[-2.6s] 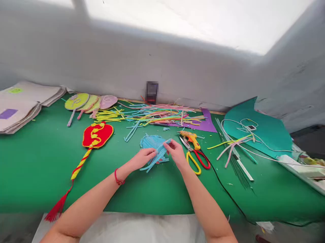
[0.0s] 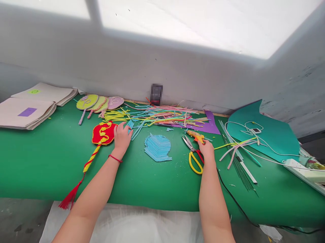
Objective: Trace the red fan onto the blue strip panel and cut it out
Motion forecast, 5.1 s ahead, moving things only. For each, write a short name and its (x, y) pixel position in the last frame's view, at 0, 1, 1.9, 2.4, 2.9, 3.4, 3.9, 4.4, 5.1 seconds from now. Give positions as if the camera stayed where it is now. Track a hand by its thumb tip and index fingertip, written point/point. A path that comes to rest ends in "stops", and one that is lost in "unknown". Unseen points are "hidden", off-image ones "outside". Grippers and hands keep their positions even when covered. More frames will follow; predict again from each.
red fan with yellow trim and tassel: (102, 138) (102, 138) (105, 135) (106, 133) (166, 150) (161, 152) (159, 153) (160, 148) (160, 146)
light blue pipe cleaner strip: hidden (197, 134) (193, 137) (188, 138) (189, 142) (183, 144) (176, 143) stops
light blue pipe cleaner strip: hidden (198, 134) (194, 137) (189, 137) (190, 141) (183, 143) (177, 143) stops
left hand: (131, 130)/(131, 129) (137, 131)/(138, 133) (109, 140)/(103, 142) (112, 147)/(109, 154) (165, 160)/(161, 168) (156, 139)/(155, 137) (152, 144)/(150, 138) (150, 142)/(150, 138) (150, 141)/(148, 137)
right hand: (199, 141)/(202, 141) (199, 136)/(198, 135) (188, 134)/(183, 133) (185, 134)/(181, 135) (177, 136)/(179, 138) (172, 138)/(172, 140) stops

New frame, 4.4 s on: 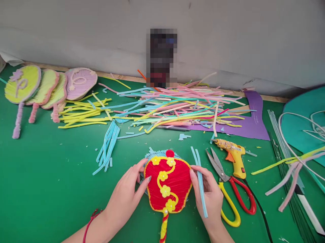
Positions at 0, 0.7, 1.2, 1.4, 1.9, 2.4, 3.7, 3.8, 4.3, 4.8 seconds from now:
red fan with yellow trim and tassel: (167, 193) (165, 187) (165, 186) (165, 187) (168, 185) (174, 189) (166, 206) (168, 208) (175, 213) (175, 208)
light blue pipe cleaner strip: (200, 182) (195, 173) (196, 172) (195, 171) (210, 172) (198, 172) (197, 180) (198, 179) (211, 188) (211, 181)
light blue pipe cleaner strip: (202, 182) (197, 173) (198, 172) (197, 171) (213, 173) (200, 172) (199, 180) (201, 180) (213, 188) (213, 181)
left hand: (147, 176)/(147, 160) (147, 173)/(144, 160) (152, 175)/(147, 155) (152, 176)/(147, 155) (150, 176)/(149, 155) (153, 178)/(157, 158) (138, 172)/(148, 160) (141, 172)/(147, 161) (153, 176)/(152, 163) (150, 170)/(150, 159)
right hand: (190, 173)/(190, 169) (187, 166)/(187, 164) (187, 164)/(189, 162) (186, 164)/(188, 162) (201, 164)/(201, 163) (191, 167)/(190, 166) (187, 179)/(190, 172) (191, 177)/(192, 171) (209, 183)/(194, 178) (202, 177)/(198, 177)

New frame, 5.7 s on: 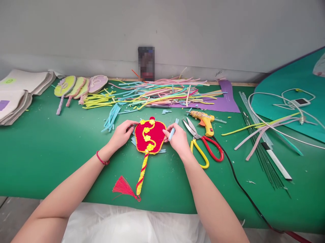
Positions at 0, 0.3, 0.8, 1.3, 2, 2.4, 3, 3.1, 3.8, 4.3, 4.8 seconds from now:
light blue pipe cleaner strip: (172, 131) (171, 132) (174, 131) (171, 130) (176, 130) (168, 129) (165, 132) (165, 130) (166, 130) stops
light blue pipe cleaner strip: (174, 131) (173, 132) (176, 131) (173, 130) (177, 129) (170, 130) (166, 132) (166, 131) (167, 130) stops
left hand: (133, 127)/(139, 124) (133, 127)/(139, 124) (139, 129)/(141, 123) (144, 138)/(150, 126) (148, 142)/(156, 133) (139, 139)/(142, 121) (137, 150)/(139, 123) (139, 150)/(140, 123) (131, 128)/(136, 127) (134, 137)/(138, 126) (136, 135)/(139, 127)
right hand: (163, 131)/(167, 132) (163, 132)/(166, 132) (166, 129)/(168, 131) (165, 132)/(163, 129) (171, 124)/(167, 128) (159, 132)/(159, 126) (157, 136)/(155, 131) (157, 134)/(155, 130) (159, 132)/(157, 127) (160, 131)/(158, 125) (159, 131)/(158, 124)

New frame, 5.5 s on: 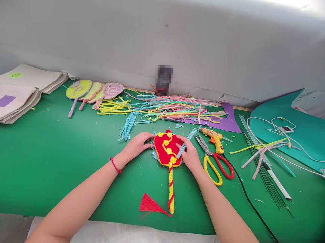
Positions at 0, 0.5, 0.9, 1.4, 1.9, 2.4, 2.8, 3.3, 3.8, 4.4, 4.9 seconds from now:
red fan with yellow trim and tassel: (169, 155) (169, 154) (169, 154) (169, 154) (169, 154) (170, 154) (169, 154) (166, 150) (97, 124) stops
light blue pipe cleaner strip: (185, 142) (185, 142) (185, 143) (186, 143) (194, 142) (191, 142) (188, 143) (193, 145) (202, 140) hidden hidden
light blue pipe cleaner strip: (187, 143) (187, 143) (186, 143) (187, 143) (196, 143) (193, 143) (190, 144) (196, 146) (206, 142) hidden hidden
left hand: (154, 145)/(156, 138) (156, 145)/(158, 136) (163, 156)/(166, 140) (160, 151)/(164, 138) (156, 145)/(157, 142) (162, 154)/(166, 147) (162, 154)/(167, 147) (162, 144)/(159, 127) (96, 111)/(93, 105) (162, 164)/(165, 149) (162, 144)/(165, 135)
right hand: (178, 144)/(176, 138) (178, 144)/(176, 139) (177, 144)/(175, 139) (178, 144)/(176, 137) (186, 139)/(184, 137) (182, 142)/(182, 139) (181, 141)/(180, 137) (186, 139)/(183, 134) (193, 145)/(186, 138) (175, 157)/(174, 142) (173, 154)/(162, 148)

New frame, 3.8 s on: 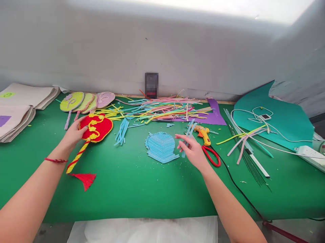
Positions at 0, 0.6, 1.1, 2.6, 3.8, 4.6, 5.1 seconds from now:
light blue pipe cleaner strip: (187, 136) hidden hidden (155, 146) (159, 154) (161, 153) (158, 151)
light blue pipe cleaner strip: (189, 138) hidden hidden (182, 139) stops
left hand: (91, 121)/(88, 116) (156, 162)/(158, 148) (153, 144)/(156, 136) (145, 140)/(145, 143) (159, 173)/(158, 155) (159, 170)/(159, 152) (159, 169)/(159, 153)
right hand: (179, 141)/(174, 136) (167, 154)/(166, 141) (164, 151)/(154, 147) (186, 140)/(184, 139) (170, 158)/(170, 163) (169, 156)/(171, 159) (166, 153)/(165, 156)

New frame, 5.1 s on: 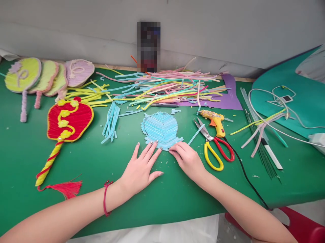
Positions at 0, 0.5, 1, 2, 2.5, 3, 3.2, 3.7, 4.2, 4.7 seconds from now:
light blue pipe cleaner strip: (196, 134) (196, 134) (196, 134) (197, 131) (200, 130) (201, 132) (197, 140) (191, 159) (187, 152) (187, 152)
right hand: (172, 150)/(170, 154) (172, 151)/(169, 153) (172, 152)/(167, 150) (177, 145)/(174, 146) (182, 141)/(180, 142) (183, 142)/(182, 141) (189, 147)/(188, 145) (179, 167)/(179, 165) (176, 149)/(171, 149) (177, 148)/(171, 148)

